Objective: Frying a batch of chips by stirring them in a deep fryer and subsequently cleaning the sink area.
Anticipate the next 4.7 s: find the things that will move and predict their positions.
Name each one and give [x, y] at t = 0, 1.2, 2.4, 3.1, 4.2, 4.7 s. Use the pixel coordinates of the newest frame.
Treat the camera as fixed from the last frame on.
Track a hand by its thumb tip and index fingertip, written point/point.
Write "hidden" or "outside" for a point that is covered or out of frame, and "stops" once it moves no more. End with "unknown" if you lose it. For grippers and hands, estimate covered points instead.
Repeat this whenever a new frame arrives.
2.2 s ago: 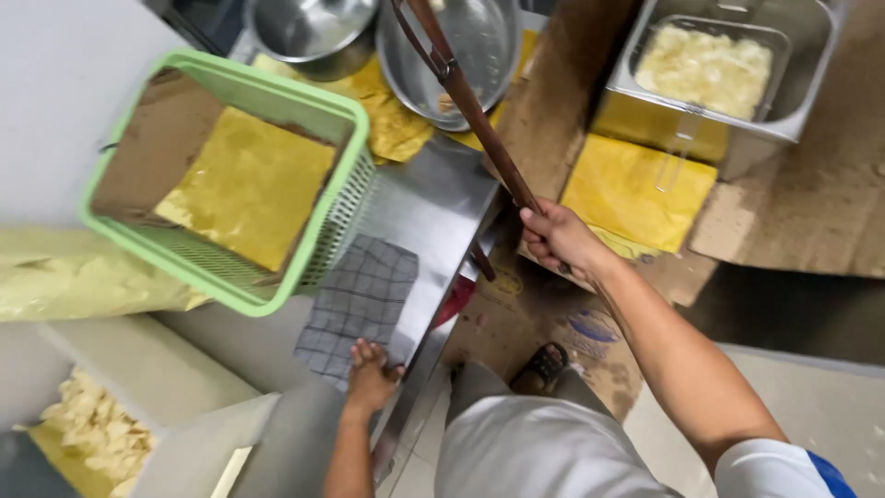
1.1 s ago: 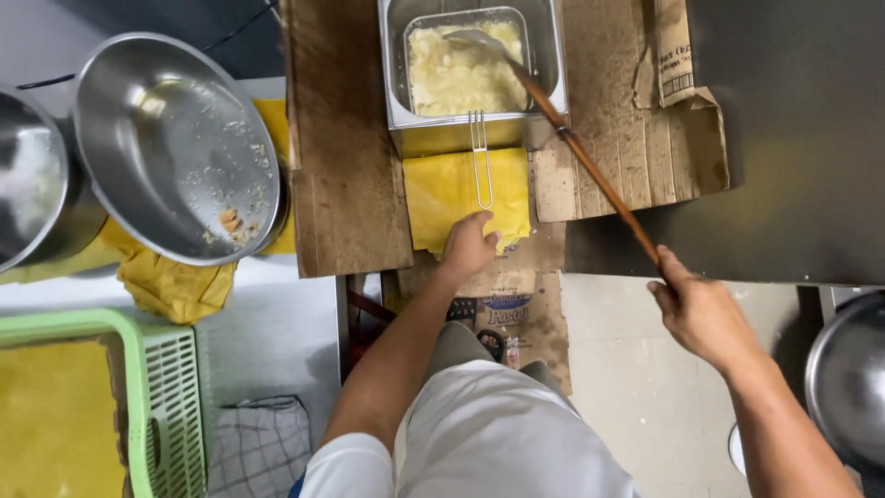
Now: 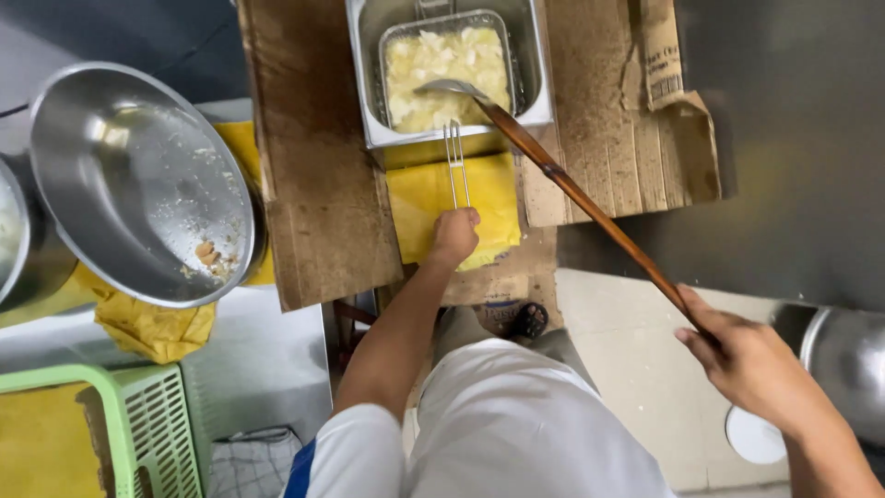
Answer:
wooden-handled mesh skimmer: [556, 173] [564, 163] [588, 157] [634, 167] [584, 154] [580, 153]
left hand: [460, 233]/[479, 223] [457, 231]/[457, 209] [474, 234]/[473, 219] stops
right hand: [684, 339]/[681, 289] [680, 327]/[678, 275] [766, 334]/[757, 281] [854, 384]/[861, 317] [746, 326]/[744, 270] [738, 321]/[737, 271]

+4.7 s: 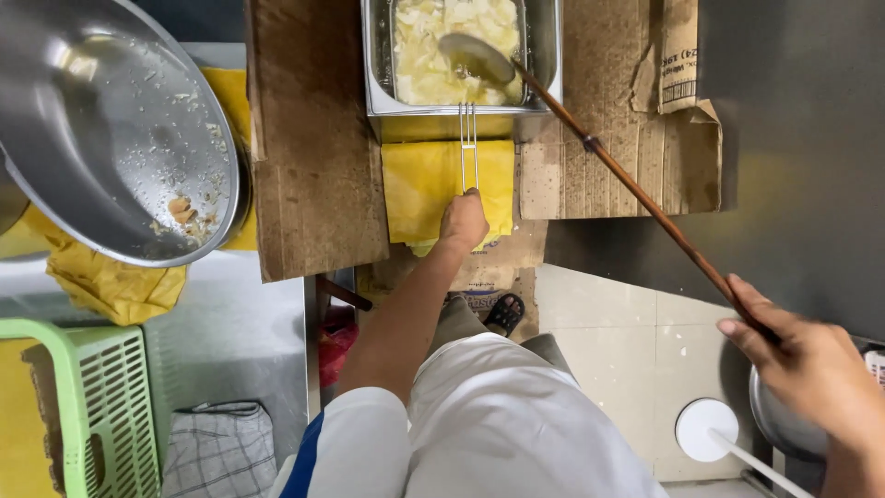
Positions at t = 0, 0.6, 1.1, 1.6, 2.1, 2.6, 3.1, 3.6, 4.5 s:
wooden-handled mesh skimmer: [595, 147] [630, 153] [593, 155] [568, 149] [585, 138] [582, 124] [574, 149] [567, 146] [575, 155]
right hand: [730, 332]/[733, 284] [814, 374]/[819, 315] [764, 358]/[761, 304] [744, 340]/[735, 295] [731, 324]/[732, 266] [735, 305]/[733, 248] [743, 327]/[728, 268] [705, 317]/[701, 264] [699, 340]/[702, 288]

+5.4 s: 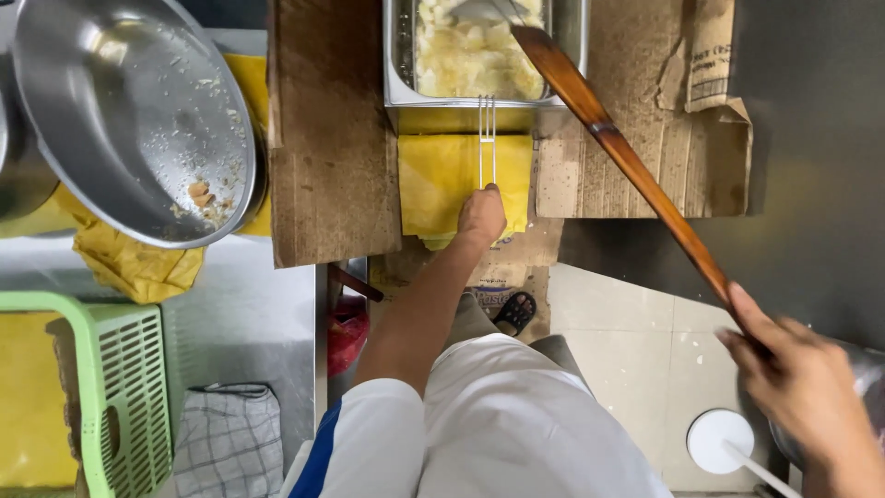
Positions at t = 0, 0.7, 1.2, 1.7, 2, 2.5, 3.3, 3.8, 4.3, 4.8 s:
wooden-handled mesh skimmer: [603, 130] [567, 117] [574, 130] [573, 146] [595, 139] [602, 147] [598, 134] [616, 148] [622, 125] [606, 134]
right hand: [729, 345]/[734, 289] [668, 301]/[667, 250] [634, 322]/[638, 289] [622, 342]/[629, 308] [637, 345]/[654, 304] [666, 345]/[674, 309] [655, 329]/[667, 291] [686, 372]/[698, 329] [652, 342]/[669, 303] [630, 340]/[645, 304]

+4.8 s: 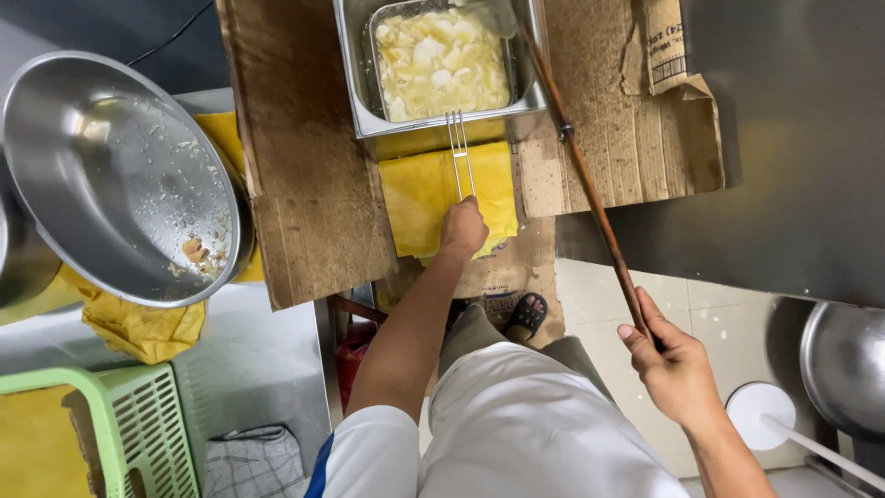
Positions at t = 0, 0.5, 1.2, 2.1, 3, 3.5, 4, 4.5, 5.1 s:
wooden-handled mesh skimmer: [567, 133] [564, 138] [560, 141] [584, 163] [567, 146] [590, 172] [579, 160] [554, 186] [540, 188]
left hand: [470, 225]/[475, 215] [470, 224]/[474, 214] [467, 225]/[474, 215] [471, 225]/[475, 213] [471, 225]/[474, 211] [471, 223]/[474, 210] [463, 226]/[468, 218] [455, 225]/[458, 211] [432, 295]/[436, 281]
right hand: [624, 331]/[635, 292] [630, 332]/[637, 293] [663, 331]/[668, 294] [745, 350]/[743, 301] [700, 341]/[700, 299] [745, 372]/[749, 321] [688, 367]/[690, 324] [653, 391]/[654, 344] [616, 370]/[622, 328]

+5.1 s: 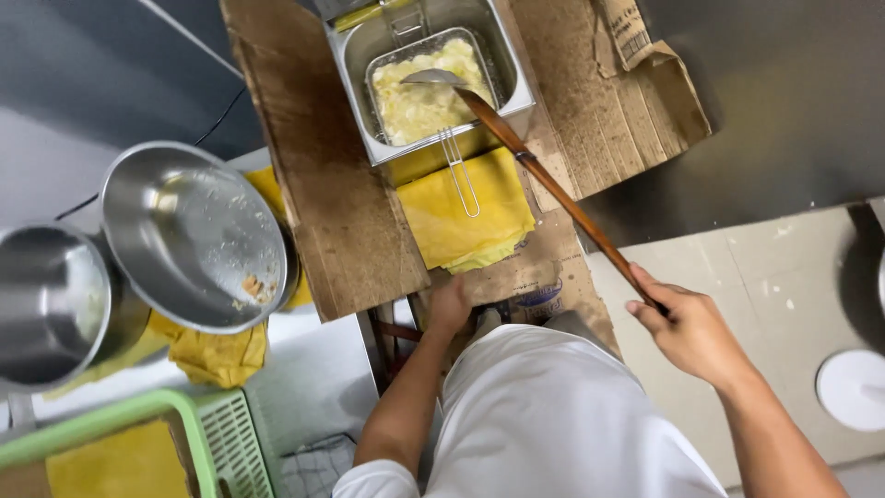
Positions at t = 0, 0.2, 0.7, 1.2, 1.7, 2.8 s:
wooden-handled mesh skimmer: [527, 159] [547, 143] [556, 161] [563, 156] [545, 188] [181, 339]
left hand: [461, 292]/[464, 280] [462, 364]/[452, 385] [498, 470]/[489, 464] outside [354, 490]/[334, 481] [338, 495]/[306, 494]
right hand: [633, 306]/[633, 270] [650, 290]/[650, 251] [670, 277]/[666, 240] [678, 295]/[673, 254] [636, 327]/[633, 324] [340, 347]/[314, 322]

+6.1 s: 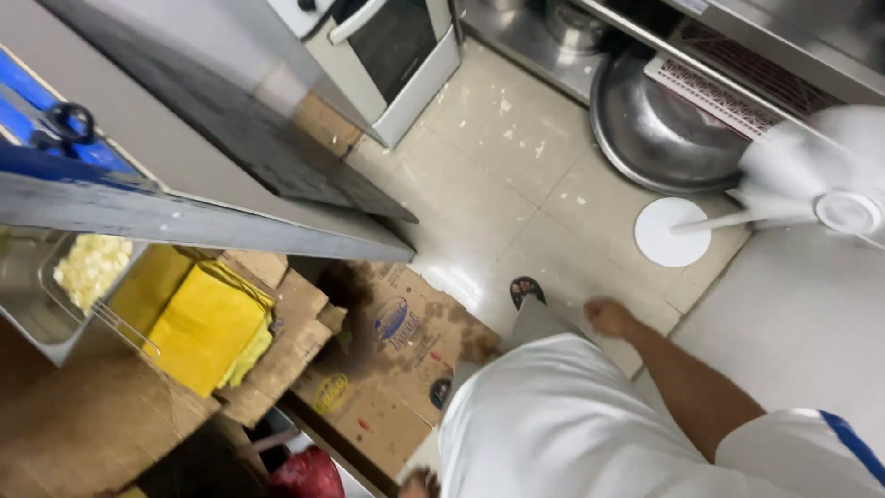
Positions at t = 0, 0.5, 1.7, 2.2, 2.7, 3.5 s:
steel pot with white scraps: hidden hidden outside outside outside [490, 22]
left hand: [425, 453]/[429, 449] [438, 378]/[440, 376] [420, 233]/[419, 237] [483, 191]/[480, 204] [499, 178]/[496, 196] outside
right hand: [590, 324]/[582, 313] [627, 237]/[624, 236] [605, 92]/[603, 96] outside outside outside

